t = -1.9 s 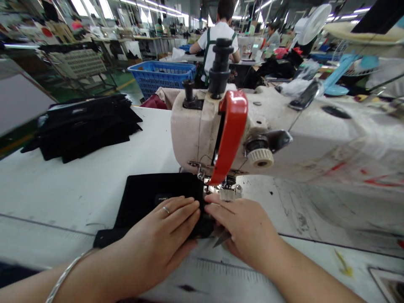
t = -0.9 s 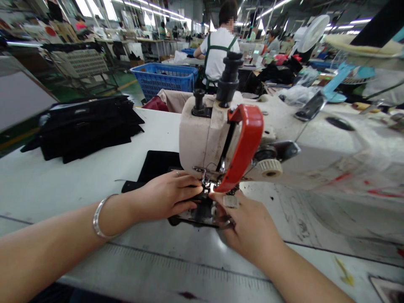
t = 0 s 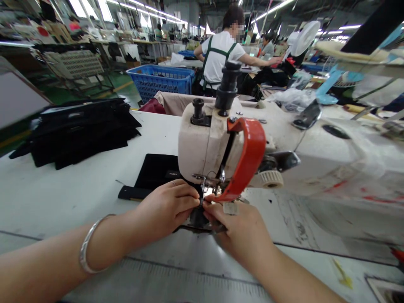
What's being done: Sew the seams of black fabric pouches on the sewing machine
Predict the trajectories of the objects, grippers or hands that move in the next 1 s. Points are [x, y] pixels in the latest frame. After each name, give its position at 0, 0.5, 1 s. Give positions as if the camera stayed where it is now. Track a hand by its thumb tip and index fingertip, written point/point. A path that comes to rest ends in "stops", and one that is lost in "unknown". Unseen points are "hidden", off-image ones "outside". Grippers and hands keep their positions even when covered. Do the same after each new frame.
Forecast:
metal thread snips: [216, 226] [216, 217] [216, 216]
left hand: [197, 203]/[202, 206] [197, 195]/[202, 199] [196, 193]/[202, 198]
right hand: [215, 214]/[204, 207] [218, 204]/[204, 199] [219, 206]/[205, 199]

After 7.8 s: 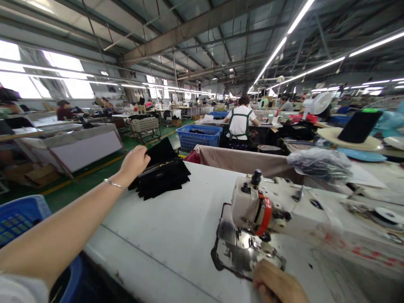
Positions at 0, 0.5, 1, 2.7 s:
black zippered fabric pouch: [159, 157] [205, 292] outside outside
left hand: [156, 159]/[155, 157] [201, 282]/[205, 252] [201, 300]/[212, 291] outside/[203, 298]

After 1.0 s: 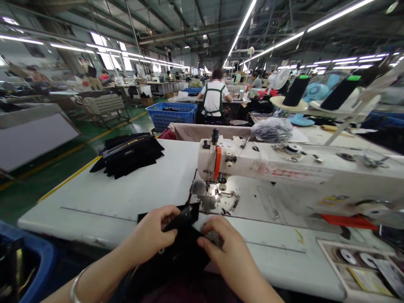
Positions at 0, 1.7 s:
black zippered fabric pouch: [174, 248] [185, 259]
left hand: [174, 232]/[183, 225] [174, 234]/[170, 225]
right hand: [204, 241]/[205, 239] [218, 247]/[221, 254]

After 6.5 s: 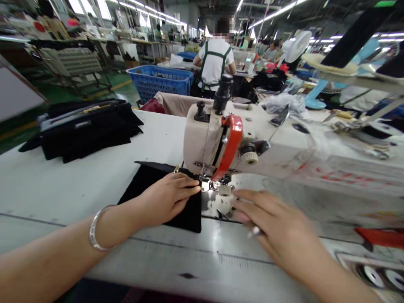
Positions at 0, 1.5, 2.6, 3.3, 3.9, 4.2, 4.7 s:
black zippered fabric pouch: [165, 194] [165, 193] [167, 191] [165, 182] stops
metal thread snips: hidden hidden [219, 244] [211, 237] [219, 237] [209, 225] [211, 236]
left hand: [188, 195]/[202, 192] [186, 195]/[202, 191] [182, 211]/[205, 199] [192, 204]/[203, 198] [193, 206]/[201, 207] [193, 198]/[198, 198] [195, 209]/[200, 210]

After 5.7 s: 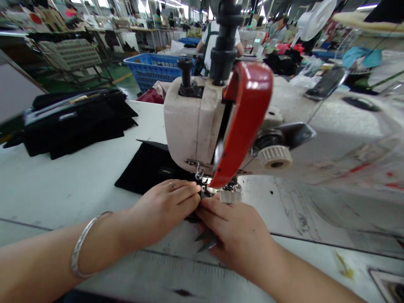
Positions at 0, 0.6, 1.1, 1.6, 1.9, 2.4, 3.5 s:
black zippered fabric pouch: [161, 174] [165, 172] [164, 173] [164, 171] [163, 171] [168, 165] [150, 238]
metal thread snips: [209, 239] [213, 234] [211, 231] [212, 235] [211, 234] [210, 219] [209, 231]
left hand: [190, 205]/[200, 201] [195, 202]/[199, 204] [195, 200]/[198, 201] [192, 205]/[198, 205] [187, 209]/[199, 208] [192, 191]/[199, 192] [176, 186]/[195, 186]
right hand: [210, 232]/[196, 215] [214, 229]/[201, 209] [214, 227]/[200, 207] [219, 230]/[200, 208] [216, 230]/[198, 206] [213, 214]/[202, 194] [213, 223]/[193, 194]

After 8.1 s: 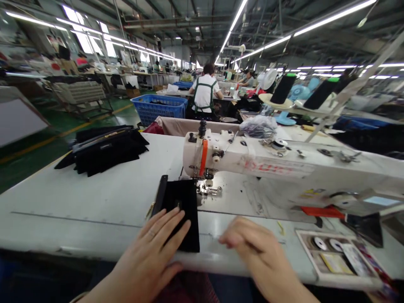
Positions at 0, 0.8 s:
black zippered fabric pouch: [177, 214] [171, 205]
left hand: [178, 259]/[187, 225] [155, 206]/[157, 200]
right hand: [226, 240]/[221, 243] [201, 214]/[183, 206]

